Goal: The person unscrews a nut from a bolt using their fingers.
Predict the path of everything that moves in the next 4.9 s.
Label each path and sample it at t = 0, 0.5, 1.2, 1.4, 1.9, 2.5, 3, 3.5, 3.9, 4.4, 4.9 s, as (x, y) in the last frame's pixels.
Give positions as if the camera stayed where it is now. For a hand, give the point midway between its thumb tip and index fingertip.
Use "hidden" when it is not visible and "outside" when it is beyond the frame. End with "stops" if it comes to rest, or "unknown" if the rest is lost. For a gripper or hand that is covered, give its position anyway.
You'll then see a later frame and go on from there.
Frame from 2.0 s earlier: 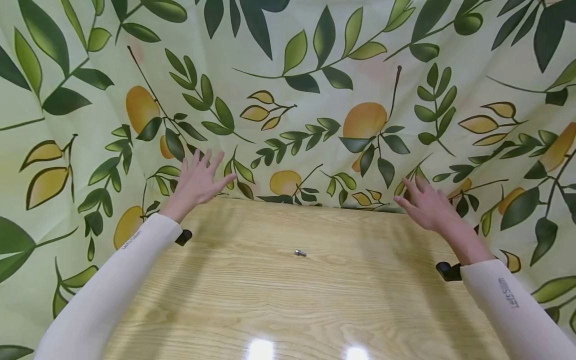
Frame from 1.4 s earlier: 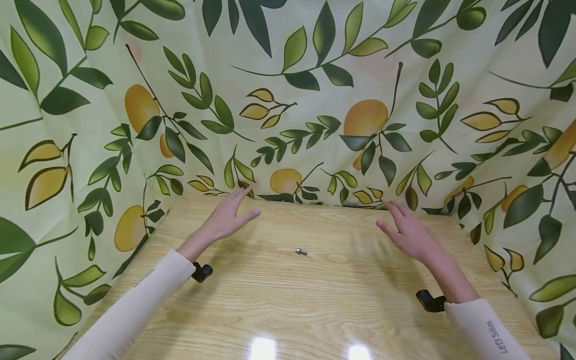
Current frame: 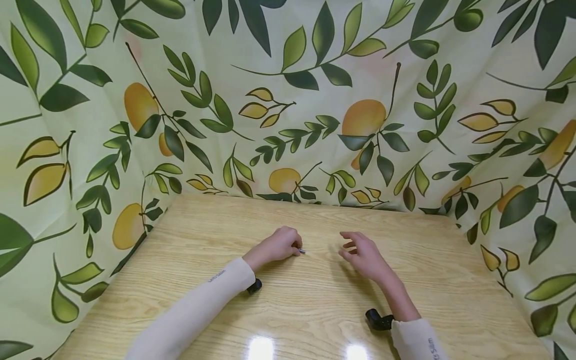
small silver bolt: (301, 252) (305, 244) (313, 230) stops
left hand: (304, 255) (308, 248) (313, 234) stops
right hand: (344, 244) (336, 241) (323, 228) (319, 229) (313, 236) stops

